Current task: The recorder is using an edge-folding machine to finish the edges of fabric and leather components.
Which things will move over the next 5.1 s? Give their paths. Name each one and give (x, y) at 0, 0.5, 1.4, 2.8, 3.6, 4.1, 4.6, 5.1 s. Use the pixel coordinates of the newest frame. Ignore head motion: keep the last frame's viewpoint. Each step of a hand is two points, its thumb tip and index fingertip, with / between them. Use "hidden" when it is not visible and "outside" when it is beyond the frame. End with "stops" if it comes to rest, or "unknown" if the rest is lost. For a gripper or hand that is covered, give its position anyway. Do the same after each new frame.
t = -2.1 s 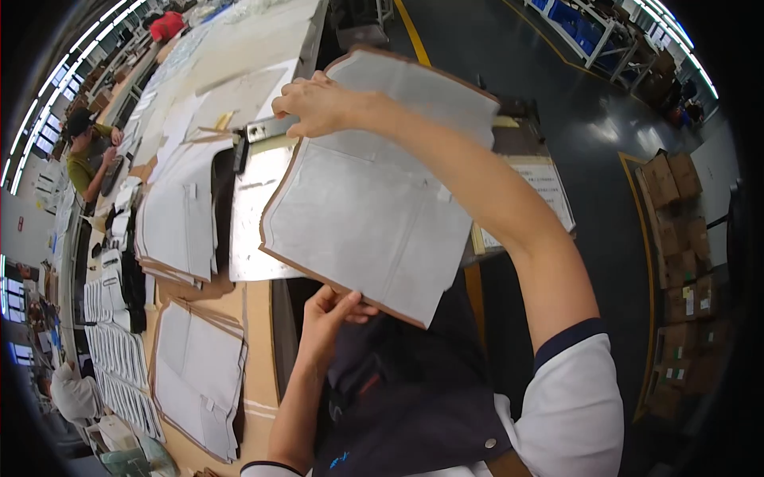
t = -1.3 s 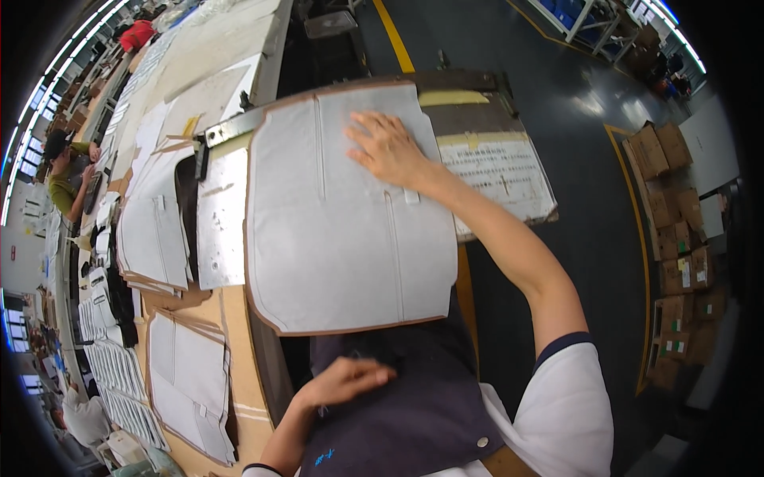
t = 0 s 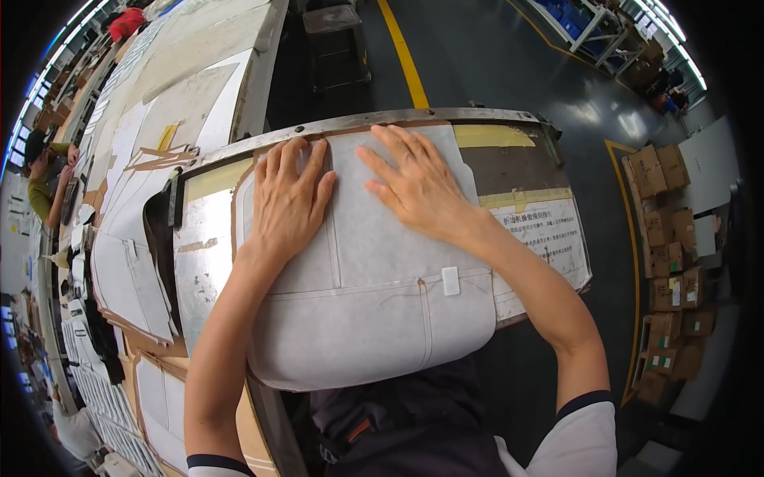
left hand: (329, 177)/(322, 141) (334, 170)/(322, 143) (317, 177)/(307, 146) (351, 183)/(317, 145) (357, 183)/(323, 145) (339, 198)/(295, 158) (343, 207)/(294, 159) (341, 217)/(295, 168)
right hand: (367, 188)/(364, 150) (378, 178)/(388, 139) (384, 171)/(405, 133) (383, 172)/(396, 134) (382, 176)/(395, 133) (388, 186)/(397, 141) (396, 193)/(404, 145) (399, 200)/(406, 155)

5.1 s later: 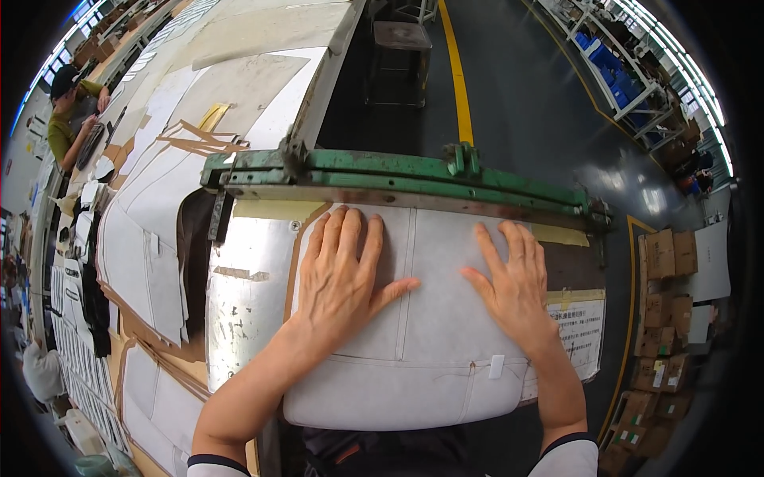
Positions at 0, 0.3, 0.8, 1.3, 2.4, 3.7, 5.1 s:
white-lined brown leather panel: (412, 328) (408, 323) (413, 323) (410, 341) (394, 375) (401, 376) (410, 376)
left hand: (409, 280)/(376, 218) (409, 278)/(375, 219) (402, 273)/(375, 219) (390, 287)/(372, 244) (367, 342)/(347, 292) (327, 307)/(352, 266) (375, 317)/(404, 286)
right hand: (464, 273)/(482, 231) (466, 267)/(480, 226) (465, 264)/(481, 225) (468, 292)/(487, 257) (376, 292)/(363, 271) (385, 304)/(374, 277) (470, 308)/(463, 291)

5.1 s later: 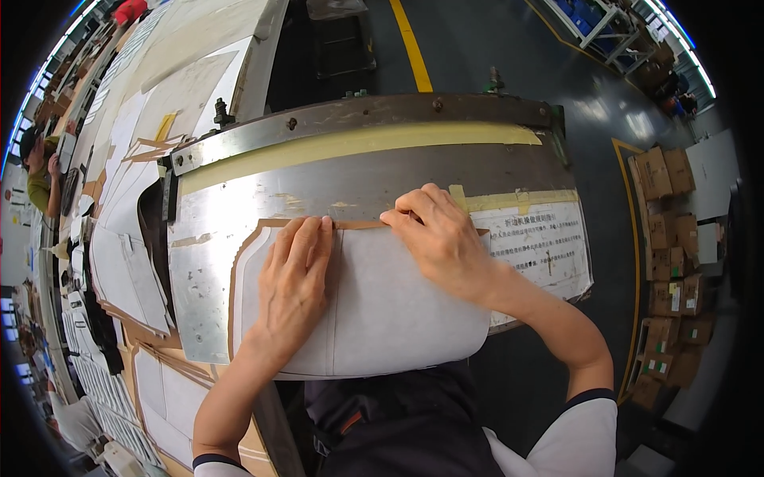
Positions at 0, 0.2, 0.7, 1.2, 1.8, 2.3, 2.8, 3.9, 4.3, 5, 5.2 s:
white-lined brown leather panel: (356, 312) (358, 312) (359, 314) (362, 313) (366, 315) (369, 314) (372, 315) (375, 316) (375, 317) (361, 318) (363, 324)
left hand: (312, 258)/(326, 218) (306, 264)/(339, 219) (320, 268)/(355, 221) (340, 266)/(354, 222) (350, 265)/(369, 223) (365, 268)/(388, 226) (378, 271)/(398, 226) (401, 271)/(423, 230) (405, 275)/(437, 233) (338, 268)/(344, 236) (331, 274)/(329, 247)
right hand: (408, 230)/(391, 212) (403, 235)/(392, 220) (404, 240)/(402, 235) (402, 243)/(403, 240) (421, 244)/(418, 232) (424, 246)/(426, 241) (440, 246)/(441, 239) (477, 252)/(467, 236) (475, 255)/(464, 239) (534, 262)/(526, 248) (493, 256)/(485, 240)

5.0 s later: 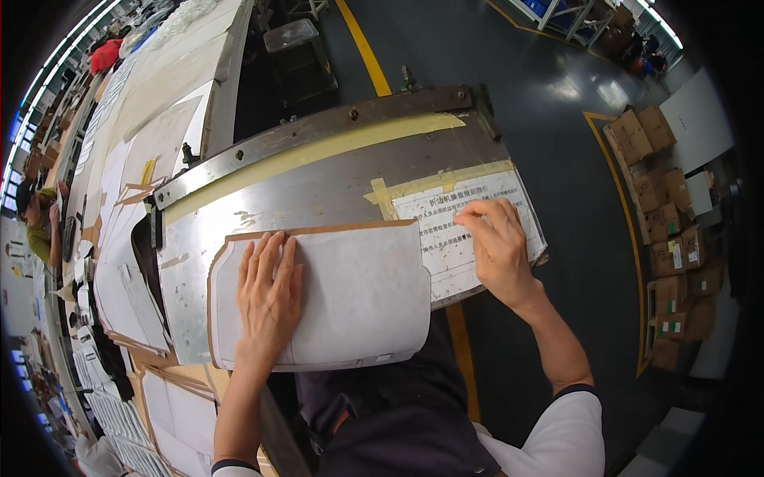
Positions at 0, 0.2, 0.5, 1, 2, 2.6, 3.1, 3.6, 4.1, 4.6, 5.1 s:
white-lined brown leather panel: (316, 308) (317, 309) (320, 306) (327, 306) (325, 298) (300, 231) (309, 250) (312, 249) (300, 260) stops
left hand: (292, 267)/(291, 239) (286, 272)/(279, 249) (275, 278)/(265, 254) (263, 258)/(245, 230) (245, 370)/(242, 368) (197, 169)/(187, 148) (407, 332)/(412, 302) (428, 306)/(440, 284) (380, 287)/(384, 295) (421, 313)/(422, 300) (260, 392)/(269, 381)
right hand: (472, 235)/(458, 222) (426, 235)/(412, 221) (339, 253)/(312, 228) (369, 253)/(342, 229) (356, 246)/(364, 223) (426, 212)/(428, 212) (487, 264)/(483, 257) (479, 299)/(479, 291) (466, 308)/(465, 299) (470, 300)/(465, 290) (486, 233)/(477, 211)

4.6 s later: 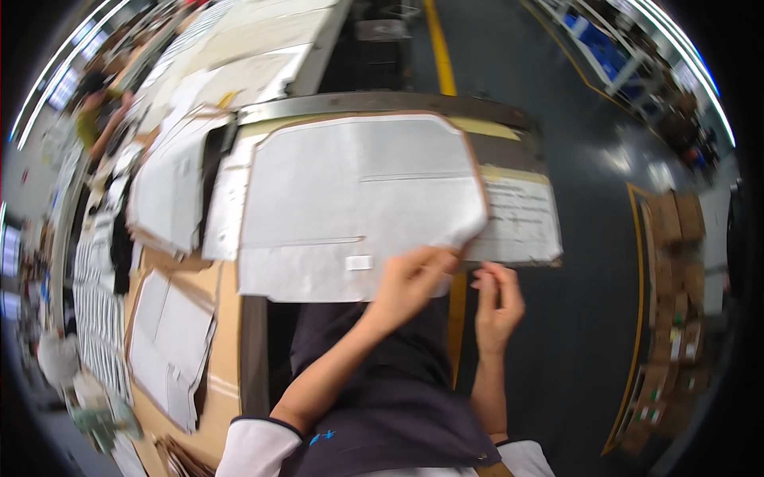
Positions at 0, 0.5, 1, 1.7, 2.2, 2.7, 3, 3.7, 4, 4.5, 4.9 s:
white-lined brown leather panel: (358, 203) (358, 200) (358, 195) (162, 155) (169, 182) stops
white-lined brown leather panel: (171, 343) (171, 343) (171, 343) (171, 343) (171, 343) (171, 343) (166, 347) (140, 363) (89, 285) (210, 136) (408, 229)
left hand: (451, 264)/(453, 258) (269, 310)/(280, 305) (254, 227)/(259, 231) (141, 244)/(148, 239) (184, 278)/(188, 273) (212, 372)/(213, 363) (214, 368)/(216, 358) (187, 369)/(186, 358) (166, 359)/(173, 338) (257, 163)/(264, 150) (313, 183)/(304, 155)
right hand: (491, 275)/(489, 265) (518, 224)/(514, 209) (491, 196)/(490, 192) (195, 62)/(202, 57) (198, 217)/(188, 211) (221, 320)/(207, 310) (212, 310)/(201, 311) (120, 302)/(113, 307) (53, 192)/(50, 187) (460, 240)/(429, 232) (368, 354)/(351, 339)

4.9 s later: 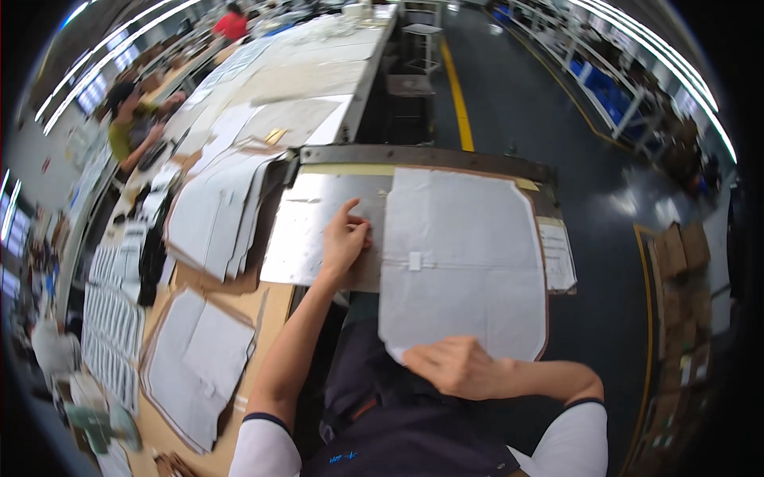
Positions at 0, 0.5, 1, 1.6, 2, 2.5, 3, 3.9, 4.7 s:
white-lined brown leather panel: (460, 262) (450, 257) (423, 259) (419, 258) (421, 261) (410, 264) (420, 254) (424, 246) (425, 256)
left hand: (366, 224)/(359, 199) (439, 234)/(438, 200) (411, 213)/(406, 184) (396, 188)/(394, 167) (391, 187)/(390, 167) (389, 184)/(383, 167) (394, 189)/(387, 169) (407, 197)/(392, 169) (402, 205)/(394, 173)
right hand: (424, 368)/(412, 355) (462, 234)/(468, 209) (447, 218)/(447, 194) (431, 200)/(433, 178) (443, 205)/(451, 180) (438, 200)/(447, 177) (448, 202)/(453, 178) (452, 206)/(457, 179) (450, 210)/(453, 184)

